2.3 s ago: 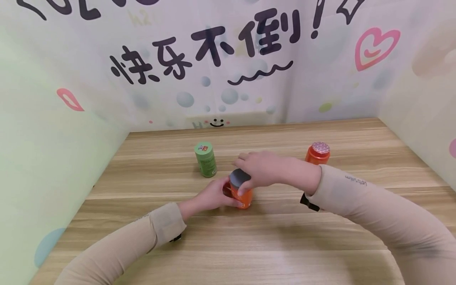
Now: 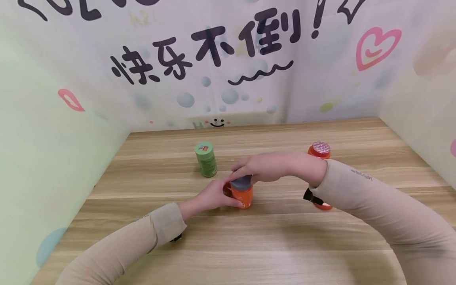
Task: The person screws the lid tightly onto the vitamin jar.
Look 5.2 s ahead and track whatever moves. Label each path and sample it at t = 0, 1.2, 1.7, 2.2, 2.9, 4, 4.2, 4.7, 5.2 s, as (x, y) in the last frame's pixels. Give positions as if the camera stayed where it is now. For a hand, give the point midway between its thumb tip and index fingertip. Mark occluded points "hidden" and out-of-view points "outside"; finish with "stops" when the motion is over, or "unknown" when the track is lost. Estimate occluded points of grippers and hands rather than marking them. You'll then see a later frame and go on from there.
orange vitamin jar with orange label: (243, 197) (243, 198) (243, 198) (243, 198) (243, 198) (246, 178) (247, 171) (252, 164) (254, 163)
gray jar lid: (242, 181) (238, 178) (238, 177) (240, 183) (241, 182) (244, 161) (247, 154) (251, 147) (253, 146)
left hand: (242, 191) (242, 192) (243, 192) (242, 192) (242, 193) (245, 175) (247, 169) (251, 162) (253, 162)
right hand: (240, 182) (238, 182) (237, 182) (236, 186) (237, 184) (297, 191) (305, 194) (318, 197) (318, 199)

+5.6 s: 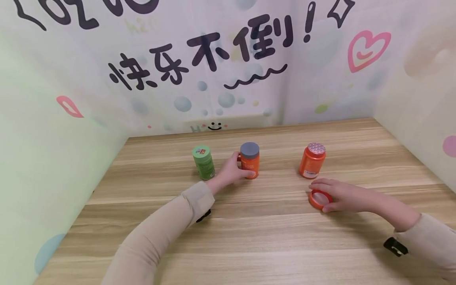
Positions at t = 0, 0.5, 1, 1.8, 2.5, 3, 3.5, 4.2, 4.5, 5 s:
red-orange vitamin jar with foil seal: (313, 161) (313, 161) (313, 161) (314, 160) (315, 160) (313, 160) (300, 166) (278, 187) (265, 190) (260, 191)
left hand: (249, 162) (258, 138) (289, 145) (313, 153) (315, 157) (313, 156) (300, 162) (277, 181) (264, 184) (260, 186)

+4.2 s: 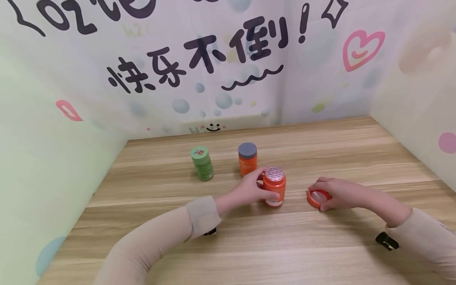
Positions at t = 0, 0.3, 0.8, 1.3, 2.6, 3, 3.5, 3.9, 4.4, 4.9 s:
red-orange vitamin jar with foil seal: (274, 186) (262, 189) (258, 190) (257, 190) (258, 190) (258, 190) (258, 191) stops
red-orange jar lid: (318, 197) (318, 197) (318, 197) (316, 196) (279, 174) (274, 173) (265, 173) (261, 175) (259, 178) (258, 180)
left hand: (275, 180) (262, 184) (258, 186) (258, 187) (258, 188) (258, 188) (258, 189) (258, 188) (258, 189) (256, 191)
right hand: (313, 200) (313, 200) (313, 200) (311, 197) (273, 175) (270, 174) (263, 174) (257, 178) (255, 179) (254, 181)

